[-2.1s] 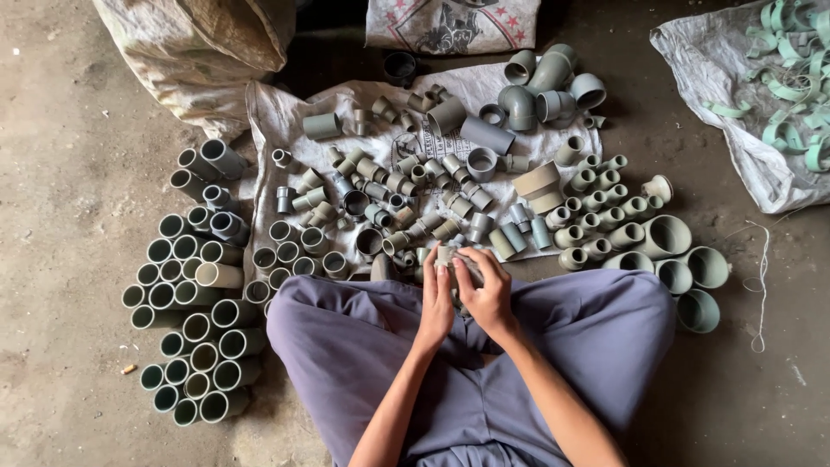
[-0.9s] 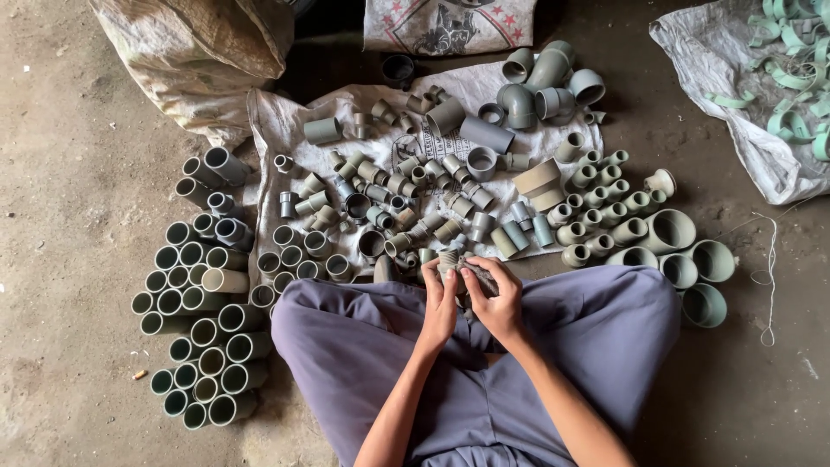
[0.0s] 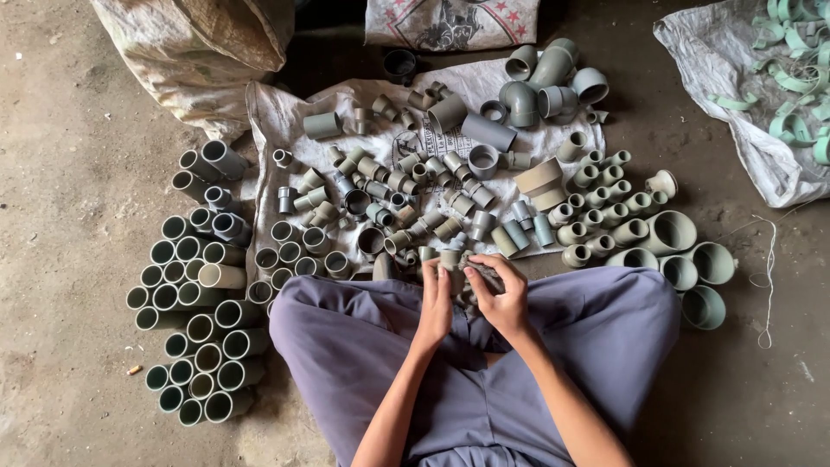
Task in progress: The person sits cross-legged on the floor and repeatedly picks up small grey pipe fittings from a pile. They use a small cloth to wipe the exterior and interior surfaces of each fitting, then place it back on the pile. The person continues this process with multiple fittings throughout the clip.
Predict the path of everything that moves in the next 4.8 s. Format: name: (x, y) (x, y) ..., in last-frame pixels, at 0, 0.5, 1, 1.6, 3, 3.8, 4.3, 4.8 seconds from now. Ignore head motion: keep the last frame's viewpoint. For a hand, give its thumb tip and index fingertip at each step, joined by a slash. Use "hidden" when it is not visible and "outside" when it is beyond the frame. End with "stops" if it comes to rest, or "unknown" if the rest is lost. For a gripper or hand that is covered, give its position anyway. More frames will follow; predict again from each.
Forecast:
small grey pipe fitting: (450, 265) (436, 267) (450, 281) (441, 282) (447, 272) (440, 274) (455, 274) (452, 270)
small dark grey rolled cloth: (486, 275) (479, 282) (479, 281) (469, 295) (481, 277) (467, 296) (485, 284) (479, 286)
left hand: (440, 267)/(450, 261) (418, 259)/(431, 260) (449, 268)/(451, 262) (433, 271)/(440, 262) (429, 265)/(443, 256) (428, 259)/(441, 250) (455, 266)/(461, 254) (440, 266)/(452, 248)
right hand: (469, 266)/(470, 260) (456, 276)/(456, 268) (457, 275)/(457, 269) (450, 290)/(453, 288) (463, 274)/(465, 256) (449, 287)/(443, 280) (465, 272)/(467, 266) (460, 274)/(462, 269)

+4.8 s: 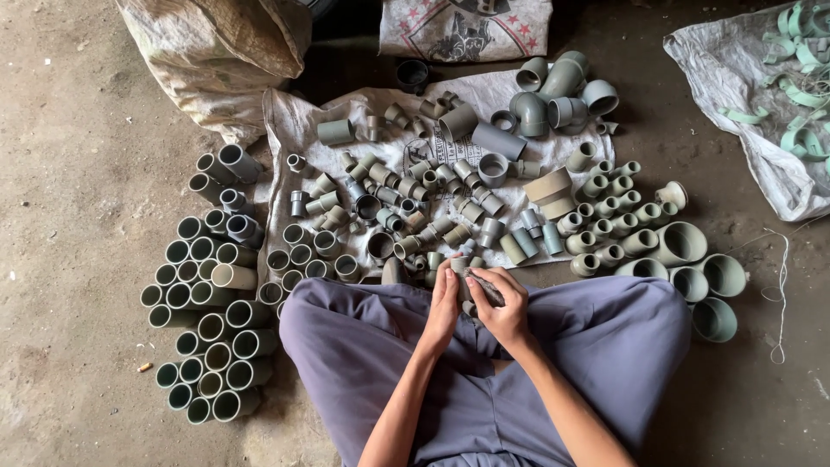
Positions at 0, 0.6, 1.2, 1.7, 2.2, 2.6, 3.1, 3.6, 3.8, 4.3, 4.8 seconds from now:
small grey pipe fitting: (460, 274) (452, 272) (448, 272) (461, 273) (459, 275) (438, 270) (453, 276) (443, 274) (441, 268) (462, 274) (449, 271)
small dark grey rolled cloth: (488, 289) (475, 299) (466, 311) (494, 282) (490, 286) (488, 292) (482, 295) (476, 301) (479, 299) (495, 281) (474, 304)
left hand: (449, 269)/(460, 252) (437, 264)/(445, 244) (432, 263)/(441, 244) (462, 272)/(464, 252) (449, 273)/(455, 258) (419, 257)/(436, 243) (434, 270)/(448, 256) (424, 266)/(443, 255) (424, 262)/(444, 255) (452, 264)/(461, 249) (435, 262)/(439, 246)
right hand: (469, 277)/(471, 272) (457, 293)/(452, 285) (448, 303)/(443, 297) (475, 272)/(476, 266) (470, 278)/(469, 271) (464, 291)/(464, 286) (459, 287)/(460, 282) (456, 297)/(455, 293) (455, 295)/(456, 291) (475, 273)/(478, 269) (453, 300)/(450, 296)

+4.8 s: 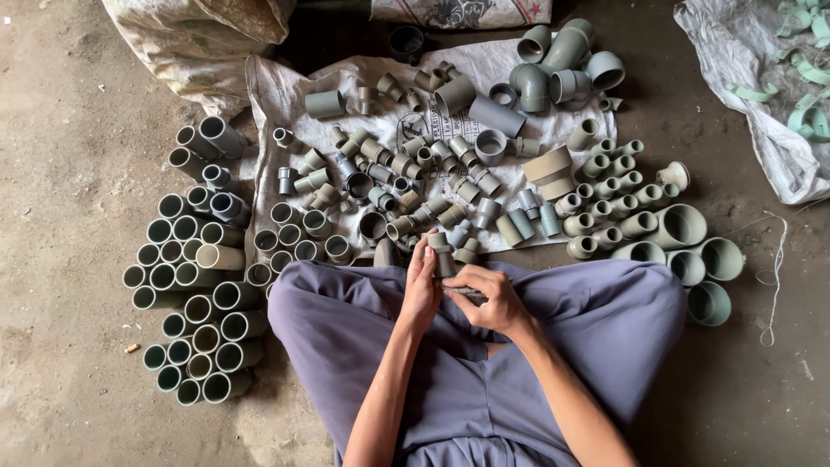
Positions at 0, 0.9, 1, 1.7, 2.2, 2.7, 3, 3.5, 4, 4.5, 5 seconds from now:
small grey pipe fitting: (442, 256) (450, 255) (444, 261) (448, 258) (447, 251) (437, 253) (451, 258) (433, 249) (451, 253) (453, 249) (461, 255)
small dark grey rolled cloth: (468, 293) (483, 275) (483, 268) (475, 273) (474, 277) (496, 269) (489, 266) (467, 296) (495, 270) stops
left hand: (428, 247)/(433, 230) (442, 256)/(444, 238) (428, 250)/(435, 232) (435, 256)/(442, 239) (440, 251)/(443, 232) (420, 248)/(435, 229) (438, 242)/(446, 237) (424, 247)/(429, 239) (444, 253)/(449, 235) (449, 259)/(447, 243) (449, 257)/(457, 247)
right hand: (446, 289)/(444, 284) (462, 263)/(461, 258) (468, 255)/(467, 252) (454, 262)/(456, 258) (453, 267)/(452, 261) (476, 262)/(480, 260) (470, 262)/(476, 253) (447, 291)/(445, 287) (475, 263)/(478, 258) stops

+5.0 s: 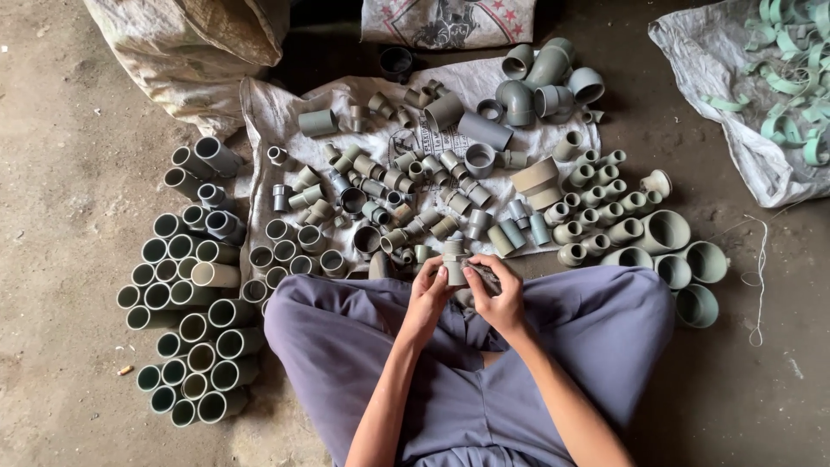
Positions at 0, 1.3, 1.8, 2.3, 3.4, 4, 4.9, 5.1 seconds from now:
right hand: (470, 266)/(470, 263) (461, 276)/(461, 274) (455, 279)/(457, 276) (471, 264)/(475, 255) (467, 266)/(474, 264) (479, 260)/(480, 258) (464, 269)/(469, 266) (468, 266)/(472, 265)

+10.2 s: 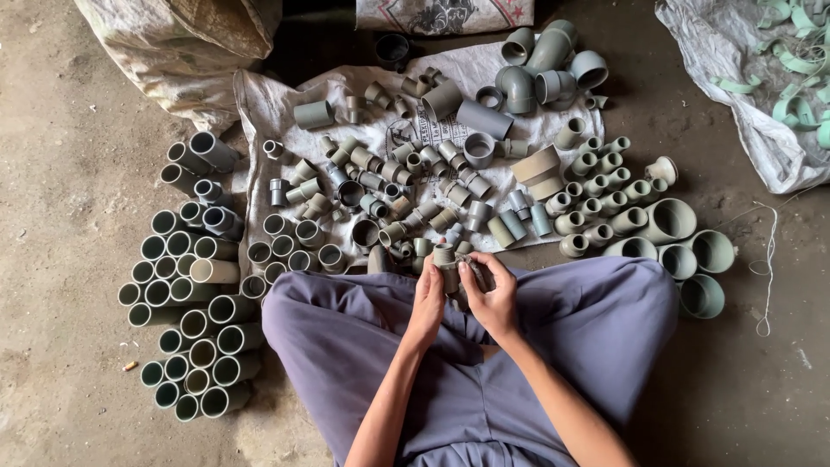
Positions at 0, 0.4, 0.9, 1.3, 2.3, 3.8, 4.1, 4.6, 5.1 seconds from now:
small grey pipe fitting: (446, 267) (441, 262) (444, 264) (446, 261) (448, 263) (442, 235) stops
small dark grey rolled cloth: (479, 274) (475, 274) (477, 274) (480, 275) (488, 265) (512, 231) (522, 229) (517, 229) (476, 238)
left hand: (435, 262)/(446, 241) (441, 263)/(434, 244) (441, 265)/(446, 249) (448, 268)/(449, 251) (441, 261)/(448, 240) (424, 228)/(436, 212) (430, 231)/(437, 215) (436, 233)/(435, 215) (439, 236)/(436, 228)
right hand: (462, 265)/(465, 262) (458, 265)/(461, 262) (462, 263)/(463, 261) (463, 263)/(467, 261) (471, 255)/(472, 252) (496, 221)/(499, 218) (505, 216)/(506, 213) (501, 219)/(501, 216) (461, 226)/(465, 224)

